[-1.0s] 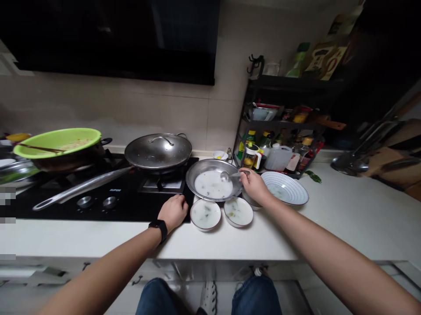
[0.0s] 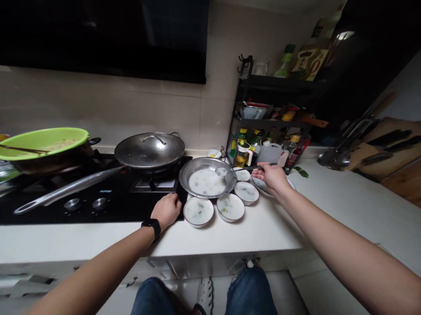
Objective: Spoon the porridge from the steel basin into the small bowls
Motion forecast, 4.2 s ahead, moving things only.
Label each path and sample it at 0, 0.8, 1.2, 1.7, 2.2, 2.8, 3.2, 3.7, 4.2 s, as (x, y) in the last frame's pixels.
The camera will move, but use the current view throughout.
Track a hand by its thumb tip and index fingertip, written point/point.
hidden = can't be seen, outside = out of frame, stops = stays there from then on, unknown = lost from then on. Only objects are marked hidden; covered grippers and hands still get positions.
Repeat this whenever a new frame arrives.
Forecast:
steel ladle: (240, 169) (292, 180) (271, 172) (230, 181) (230, 178) (287, 171) (287, 179) (237, 171) (220, 181)
right hand: (259, 164)/(258, 164) (307, 177)/(302, 176) (282, 179)/(275, 174) (241, 175)/(237, 175) (245, 170)/(245, 171) (312, 170)/(307, 168) (297, 180)/(292, 179) (247, 170)/(244, 169) (232, 172)/(232, 173)

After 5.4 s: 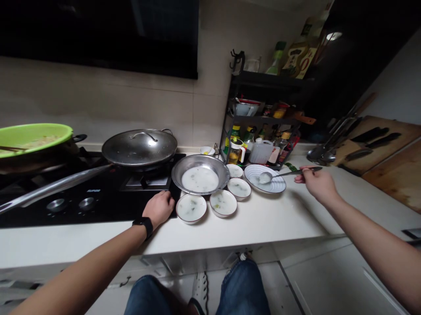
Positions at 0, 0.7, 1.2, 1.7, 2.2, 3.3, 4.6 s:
steel ladle: (285, 174) (229, 166) (205, 168) (210, 170) (243, 163) (260, 167) (244, 163)
right hand: (304, 170)/(299, 169) (239, 162)/(235, 161) (213, 162)/(211, 162) (224, 163)/(223, 162) (263, 159)/(260, 157) (270, 171)/(264, 167) (264, 159)/(261, 158)

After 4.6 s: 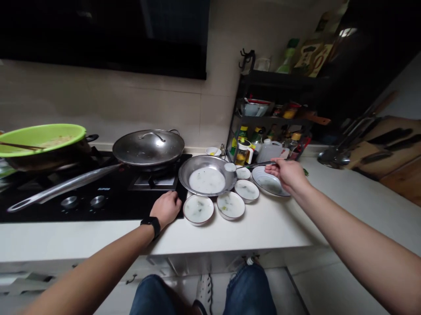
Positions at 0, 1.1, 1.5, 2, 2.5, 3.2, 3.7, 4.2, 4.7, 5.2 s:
steel ladle: (253, 164) (238, 171) (231, 181) (239, 170) (292, 175) (237, 168) (213, 167) (215, 171) (232, 170) (237, 170)
right hand: (274, 161)/(271, 160) (251, 169)/(246, 170) (244, 171)/(242, 172) (259, 165)/(257, 164) (313, 171)/(309, 170) (250, 166)/(246, 165) (222, 163)/(220, 162) (231, 166)/(229, 164) (246, 163)/(246, 163) (257, 164)/(254, 163)

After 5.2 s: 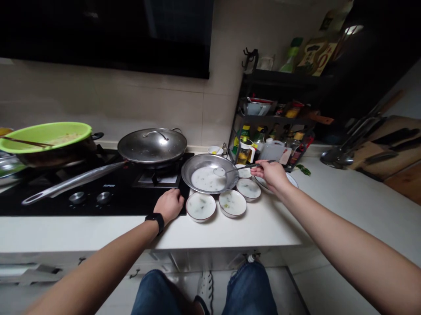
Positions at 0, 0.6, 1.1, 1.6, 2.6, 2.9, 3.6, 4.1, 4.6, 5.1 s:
steel ladle: (239, 169) (294, 173) (280, 169) (229, 176) (284, 168) (295, 173) (224, 169) (216, 178) (253, 167) (292, 173)
right hand: (259, 163)/(256, 162) (318, 169)/(313, 167) (289, 175)/(281, 171) (238, 171)/(236, 171) (311, 165)/(308, 164) (307, 170)/(304, 171) (232, 167)/(228, 166) (232, 171)/(231, 170) (274, 160)/(274, 162) (303, 173)/(299, 172)

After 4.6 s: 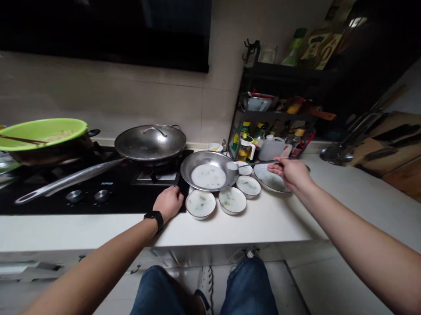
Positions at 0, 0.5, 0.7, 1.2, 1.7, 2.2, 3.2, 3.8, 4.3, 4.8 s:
steel ladle: (253, 164) (292, 170) (285, 170) (234, 171) (224, 178) (247, 165) (270, 162) (223, 167) (219, 172) (271, 163)
right hand: (274, 157)/(275, 159) (304, 170)/(299, 169) (293, 181)/(285, 177) (240, 169)/(238, 168) (240, 172)/(238, 170) (269, 160)/(267, 159) (285, 164)/(279, 161) (232, 161)/(231, 161) (234, 165)/(233, 164) (298, 161)/(295, 160)

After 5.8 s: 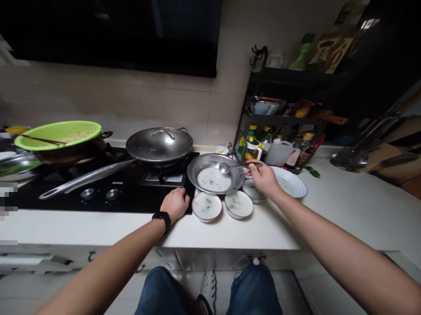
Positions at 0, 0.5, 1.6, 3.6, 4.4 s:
steel ladle: (238, 166) (221, 177) (297, 174) (252, 168) (295, 167)
steel basin: (216, 174) (216, 174) (216, 174) (220, 165) (228, 163)
left hand: (186, 194)/(186, 198) (186, 194)/(186, 198) (189, 182)/(188, 188) (201, 164)/(200, 163) (208, 162)/(209, 159)
right hand: (247, 163)/(246, 162) (233, 169)/(232, 169) (303, 183)/(295, 178) (269, 162)/(269, 162) (322, 160)/(320, 159)

